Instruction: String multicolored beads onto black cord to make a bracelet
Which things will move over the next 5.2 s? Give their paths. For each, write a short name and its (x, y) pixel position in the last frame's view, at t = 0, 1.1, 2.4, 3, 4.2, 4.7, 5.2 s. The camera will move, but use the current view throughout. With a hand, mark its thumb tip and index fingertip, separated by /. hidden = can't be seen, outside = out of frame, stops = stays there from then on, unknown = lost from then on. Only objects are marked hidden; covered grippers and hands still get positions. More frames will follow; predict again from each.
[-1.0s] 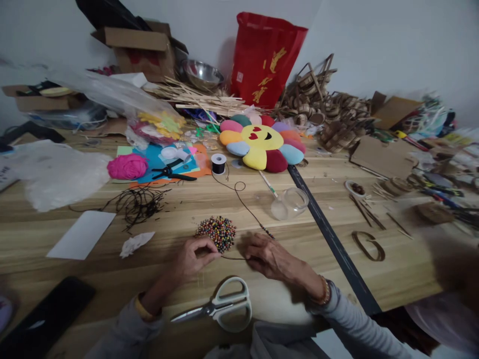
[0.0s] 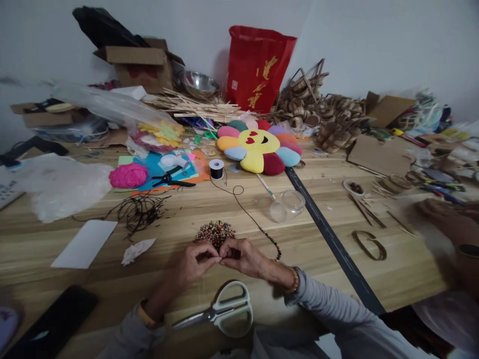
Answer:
black cord strung with beads: (271, 240) (272, 241) (262, 257) (259, 255) (257, 258) (247, 267) (247, 266)
left hand: (220, 257)/(217, 261) (221, 260)/(219, 266) (229, 265)/(227, 274) (234, 248)/(232, 255) (259, 232)/(262, 241) (259, 242)/(260, 253) (257, 240)/(258, 252)
right hand: (219, 264)/(223, 261) (225, 264)/(225, 265) (260, 229)/(259, 230) (251, 228)/(252, 228) (251, 211)/(250, 211) (251, 213)/(249, 211) (251, 235)/(254, 246)

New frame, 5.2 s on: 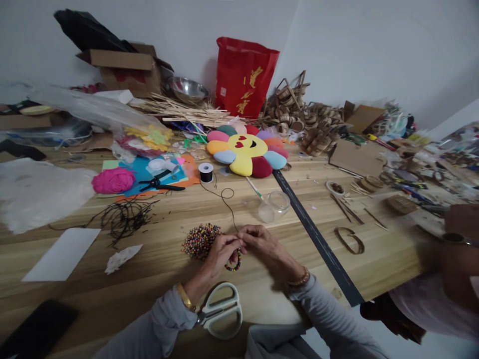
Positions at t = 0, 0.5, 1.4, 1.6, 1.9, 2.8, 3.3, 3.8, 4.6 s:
black cord strung with beads: (236, 266) (237, 265) (236, 261) (237, 261) (236, 265) (237, 268) (239, 261) (244, 251) (242, 250)
left hand: (245, 240)/(246, 252) (249, 243)/(248, 256) (243, 244)/(242, 250) (244, 245)/(242, 251) (246, 247)/(243, 253) (246, 243)/(245, 250) (241, 242)/(243, 244) (231, 247)/(227, 238) (221, 261)/(223, 267)
right hand: (239, 235)/(243, 246) (243, 228)/(246, 233) (248, 234)/(250, 244) (239, 241)/(242, 253) (242, 237)/(246, 249) (243, 239)/(242, 244) (247, 236)/(248, 240) (255, 230)/(257, 234) (253, 228)/(253, 231)

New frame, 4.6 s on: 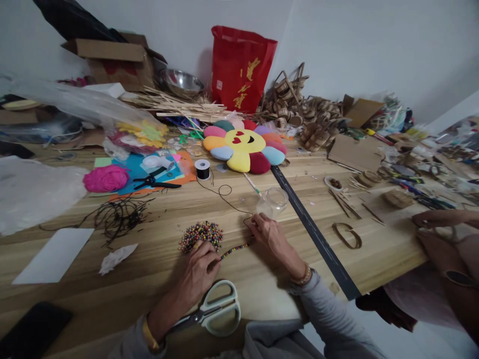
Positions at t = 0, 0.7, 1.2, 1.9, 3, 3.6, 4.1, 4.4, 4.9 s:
black cord strung with beads: (239, 247) (248, 237) (249, 235) (250, 236) (249, 233) (241, 231) (249, 236) stops
left hand: (218, 259)/(221, 265) (215, 257)/(218, 262) (211, 257)/(214, 265) (210, 256)/(213, 261) (205, 261)/(209, 265) (203, 253)/(204, 258) (205, 258)/(207, 259) stops
right hand: (251, 225)/(251, 229) (214, 268)/(217, 257) (217, 261)/(219, 263) (216, 260)/(218, 263) (217, 253)/(220, 255) (227, 240)/(229, 241) (217, 257)/(217, 261) stops

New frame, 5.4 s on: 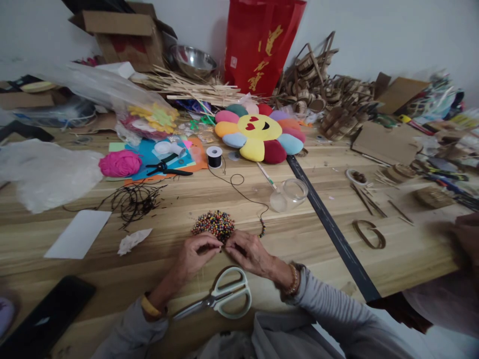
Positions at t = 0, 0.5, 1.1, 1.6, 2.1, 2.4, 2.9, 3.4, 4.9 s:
black cord strung with beads: (263, 228) (264, 229) (263, 228) (263, 228) (238, 244) (262, 225) (263, 228) (238, 243) (263, 228)
right hand: (229, 249)/(228, 253) (227, 250)/(227, 252) (226, 254)/(228, 253) (227, 255)/(226, 255) (245, 234)/(249, 241) (232, 251)/(233, 245) (227, 253)/(227, 254) (240, 233)/(236, 234) (229, 245)/(230, 250)

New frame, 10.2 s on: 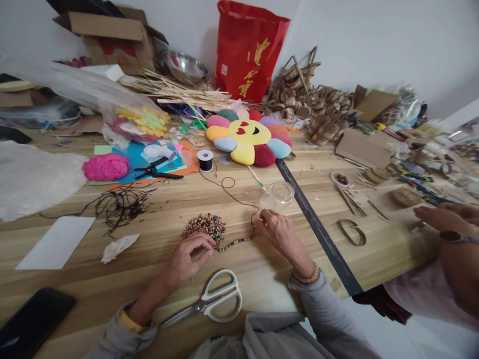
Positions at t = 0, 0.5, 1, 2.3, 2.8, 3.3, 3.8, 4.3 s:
black cord strung with beads: (239, 241) (237, 241) (219, 234) (212, 227) (211, 219) (212, 219) (212, 220) (212, 223)
left hand: (211, 249)/(211, 256) (220, 238)/(218, 245) (218, 224)/(218, 223) (210, 218)/(210, 215) (216, 223)/(213, 220) (217, 219)/(213, 222) stops
right hand: (258, 219)/(261, 223) (247, 222)/(246, 224) (222, 224)/(225, 225) (215, 215)/(208, 214) (215, 210)/(214, 211) (216, 208)/(213, 207) (214, 214)/(201, 209) (213, 214)/(211, 220)

